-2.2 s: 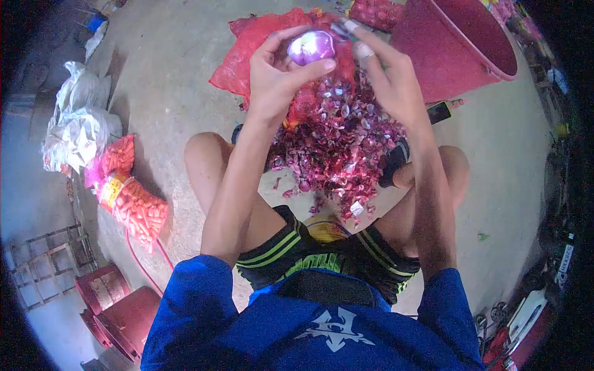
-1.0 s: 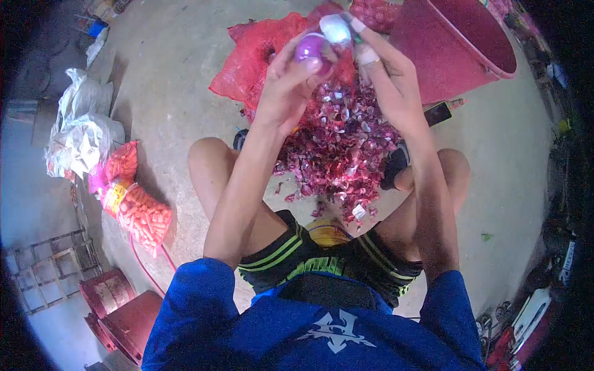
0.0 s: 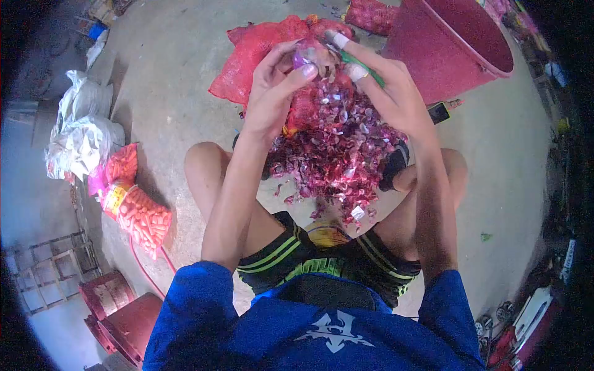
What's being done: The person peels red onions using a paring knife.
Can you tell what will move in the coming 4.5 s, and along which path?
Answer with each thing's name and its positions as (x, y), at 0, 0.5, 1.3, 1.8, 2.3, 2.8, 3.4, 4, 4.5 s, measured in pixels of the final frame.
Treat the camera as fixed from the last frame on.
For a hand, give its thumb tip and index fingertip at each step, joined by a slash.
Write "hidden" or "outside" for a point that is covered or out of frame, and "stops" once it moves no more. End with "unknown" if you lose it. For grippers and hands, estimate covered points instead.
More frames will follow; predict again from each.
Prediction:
light purple onion: (315, 58) (308, 59) (306, 56) (315, 62) (298, 63) (301, 65) (311, 63) (305, 66) (317, 79)
green-handled knife: (354, 63) (345, 53) (332, 53) (372, 45) (348, 83) (364, 76) (340, 68) (337, 78) (368, 82)
left hand: (308, 70)/(301, 43) (294, 53)/(299, 51) (292, 53)/(285, 47) (313, 68)/(303, 43) (316, 83)/(295, 41) (316, 87)/(301, 46) (332, 78)/(303, 46) (316, 82)/(290, 50) (325, 89)/(298, 55)
right hand: (358, 72)/(342, 34) (349, 63)/(344, 35) (341, 66)/(328, 36) (378, 50)/(378, 23) (355, 89)/(343, 46) (368, 87)/(362, 48) (343, 81)/(341, 40) (340, 88)/(339, 36) (370, 86)/(370, 75)

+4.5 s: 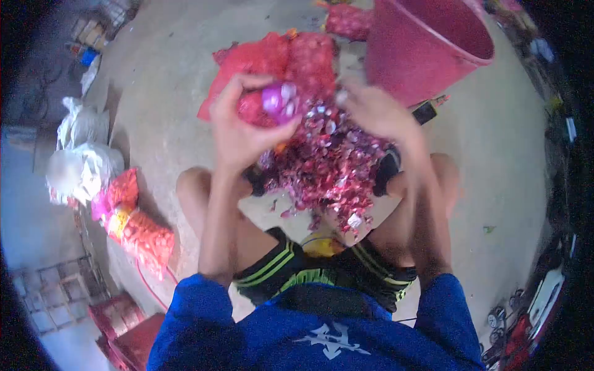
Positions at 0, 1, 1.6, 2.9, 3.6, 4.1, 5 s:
dark red onion: hidden hidden hidden (279, 70) (300, 76) (262, 74) (279, 88)
green-handled knife: (333, 95) (378, 95) (383, 92) (310, 93) (338, 98) (320, 83) (310, 97)
left hand: (290, 110)/(260, 81) (267, 71)/(269, 70) (284, 55)/(285, 53) (269, 84)/(265, 50) (310, 93)/(291, 58) (260, 74)/(254, 61) (276, 102)/(274, 70)
right hand: (339, 97)/(342, 86) (379, 103)/(377, 77) (380, 105)/(384, 78) (328, 108)/(323, 56) (342, 74)/(317, 74) (334, 94)/(326, 80) (313, 105)/(299, 68)

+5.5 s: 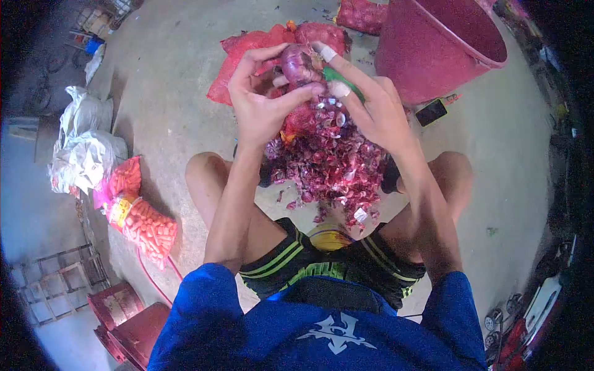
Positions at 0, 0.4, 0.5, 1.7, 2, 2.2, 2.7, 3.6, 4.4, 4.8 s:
dark red onion: (302, 65) (301, 69) (300, 80) (302, 65) (299, 65) (304, 64) (284, 59) (296, 63) (275, 61) (262, 62)
green-handled knife: (335, 77) (335, 78) (333, 82) (334, 75) (328, 69) (347, 56) (336, 67) (330, 79) (310, 67) (320, 56)
left hand: (313, 84)/(284, 47) (303, 83)/(290, 49) (292, 83)/(293, 58) (311, 84)/(292, 39) (310, 82)/(290, 40) (310, 86)/(294, 40) (289, 77)/(276, 35) (299, 82)/(287, 44) (273, 68)/(264, 46) (252, 71)/(255, 48)
right hand: (338, 90)/(327, 51) (338, 92)/(324, 53) (340, 95)/(324, 57) (344, 84)/(332, 46) (337, 81)/(323, 48) (347, 66)/(338, 39) (347, 80)/(329, 55) (342, 86)/(328, 46) (312, 74)/(309, 27) (329, 64)/(321, 31)

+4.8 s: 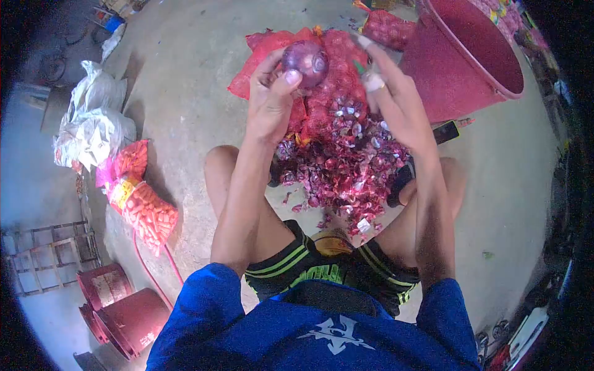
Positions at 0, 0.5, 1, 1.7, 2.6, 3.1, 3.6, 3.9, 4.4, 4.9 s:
dark red onion: (305, 64) (326, 70) (345, 81) (348, 80) (338, 80) (341, 80) (332, 74) (329, 68) (342, 69) (342, 67)
green-handled knife: (360, 69) (360, 84) (383, 64) (377, 93) (376, 93) (384, 82) (369, 73) (363, 83) (365, 74) (376, 71)
left hand: (296, 71)/(298, 49) (320, 75)/(322, 53) (343, 94)/(343, 59) (357, 108)/(346, 50) (336, 87)/(339, 60) (346, 104)/(338, 50) (344, 99)/(324, 45) (341, 94)/(318, 44) (346, 84)/(336, 49) (348, 82)/(331, 43)
right hand: (368, 77)/(364, 44) (363, 98)/(351, 61) (395, 77)/(382, 44) (379, 103)/(369, 72) (379, 103)/(371, 62) (393, 87)/(388, 56) (374, 87)/(367, 54) (369, 91)/(364, 51) (370, 87)/(358, 60) (385, 88)/(377, 61)

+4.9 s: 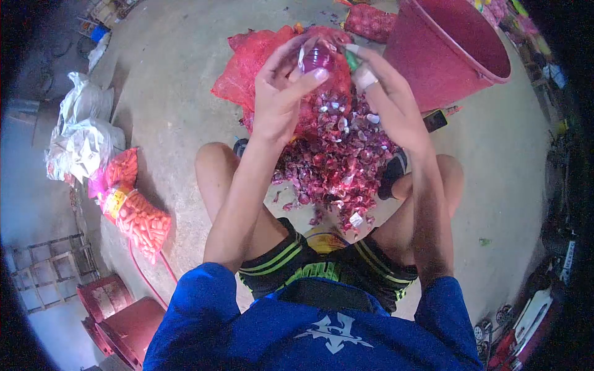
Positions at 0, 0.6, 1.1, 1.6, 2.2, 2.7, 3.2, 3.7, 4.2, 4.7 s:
dark red onion: (316, 60) (316, 58) (298, 56) (308, 60) (319, 63) (315, 67) (330, 83) (328, 92) (311, 81) (312, 77)
green-handled knife: (352, 61) (367, 53) (365, 58) (359, 85) (359, 75) (390, 74) (402, 71) (382, 72) (382, 72) (354, 75)
left hand: (322, 74)/(304, 37) (302, 67)/(311, 42) (296, 68)/(287, 33) (322, 80)/(294, 34) (324, 82)/(308, 38) (330, 84)/(310, 41) (330, 85)/(329, 65) (330, 93)/(337, 85) (326, 94)/(317, 60) (312, 85)/(309, 58)
right hand: (361, 77)/(352, 51) (372, 62)/(366, 35) (374, 72)/(367, 52) (364, 95)/(360, 62) (364, 87)/(351, 58) (389, 67)/(381, 43) (359, 73)/(387, 35) (348, 96)/(358, 50) (369, 78)/(374, 42) (359, 87)/(342, 51)

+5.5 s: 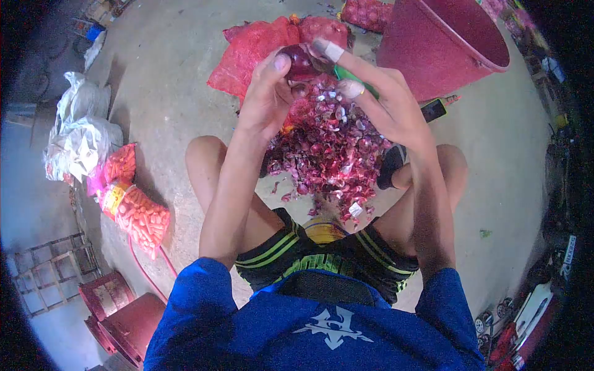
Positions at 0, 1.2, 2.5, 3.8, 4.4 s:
dark red onion: (300, 63) (306, 55) (299, 44) (296, 47) (287, 47)
green-handled knife: (346, 75) (346, 70) (347, 48) (382, 62) (336, 57)
left hand: (275, 54)/(304, 48) (319, 75)/(297, 30) (302, 60)/(287, 28) (311, 74)/(289, 31) (263, 48)/(272, 32)
right hand: (348, 87)/(329, 44) (345, 79)/(329, 47) (351, 58)/(341, 25) (370, 44)/(361, 18) (345, 70)/(333, 37)

